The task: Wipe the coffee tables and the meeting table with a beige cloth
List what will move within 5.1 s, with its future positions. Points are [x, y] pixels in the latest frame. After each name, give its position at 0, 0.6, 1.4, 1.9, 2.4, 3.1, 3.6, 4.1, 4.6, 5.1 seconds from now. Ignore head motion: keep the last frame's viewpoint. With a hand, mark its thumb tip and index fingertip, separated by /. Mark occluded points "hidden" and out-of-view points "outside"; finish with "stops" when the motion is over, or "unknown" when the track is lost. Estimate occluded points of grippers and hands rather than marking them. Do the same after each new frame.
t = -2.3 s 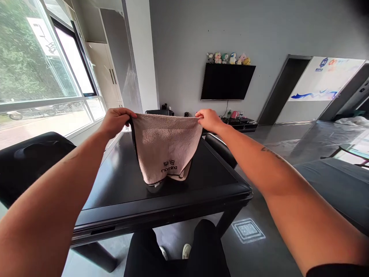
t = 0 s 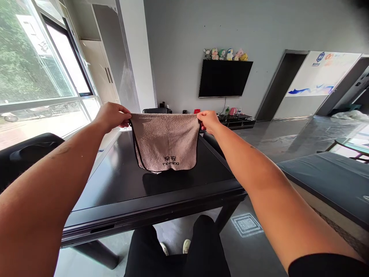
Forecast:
beige cloth: [165, 142] [163, 140] [165, 144] [165, 133] [175, 174] [175, 175] [176, 180] [177, 181] [174, 183] [175, 185]
left hand: [133, 118]/[130, 117] [126, 119]/[127, 119] [129, 124]/[128, 120] [121, 112]/[115, 108] [144, 145]/[141, 143] [150, 161]/[147, 162] [149, 192]/[149, 192] [161, 188]/[160, 189] [168, 196]/[161, 177] [152, 176]/[154, 171]
right hand: [194, 116]/[196, 117] [193, 116]/[195, 112] [196, 116]/[197, 112] [202, 105]/[207, 104] [191, 134]/[193, 132] [195, 154]/[198, 154] [206, 181]/[206, 182] [197, 181]/[195, 181] [179, 184]/[183, 171] [194, 165]/[188, 161]

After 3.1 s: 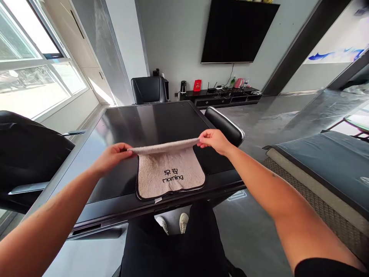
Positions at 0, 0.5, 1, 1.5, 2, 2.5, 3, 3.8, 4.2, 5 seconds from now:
beige cloth: [170, 168] [171, 174] [172, 176] [170, 174] [171, 175] [170, 176] [167, 152] [173, 181] stops
left hand: [135, 152]/[133, 152] [136, 193]/[137, 191] [151, 188]/[152, 186] [162, 191]/[154, 168] [143, 166]/[146, 159] [140, 167]/[142, 164] [132, 169]/[138, 169] [166, 180]/[166, 175] [174, 184]/[173, 166] [176, 194]/[174, 164]
right hand: [196, 141]/[199, 140] [209, 175]/[208, 175] [198, 175]/[195, 174] [176, 177]/[180, 160] [193, 152]/[187, 147] [194, 157]/[191, 154] [201, 159]/[198, 163] [206, 163]/[204, 168] [202, 165]/[202, 168] [203, 189]/[207, 184]

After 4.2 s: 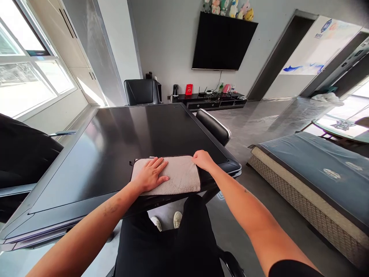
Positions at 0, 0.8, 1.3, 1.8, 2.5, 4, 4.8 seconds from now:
beige cloth: [167, 175] [167, 175] [160, 176] [148, 175] [145, 177] [151, 174] [161, 166]
left hand: [169, 178]/[167, 162] [171, 187]/[168, 161] [169, 179]/[168, 162] [146, 175]/[147, 163] [136, 176]/[136, 165] [138, 190]/[142, 183] [151, 155]/[148, 154]
right hand: [194, 161]/[194, 163] [195, 180]/[198, 176] [177, 169]/[176, 163] [149, 178]/[143, 175] [136, 183]/[138, 163] [160, 177]/[154, 179] [165, 148]/[163, 148]

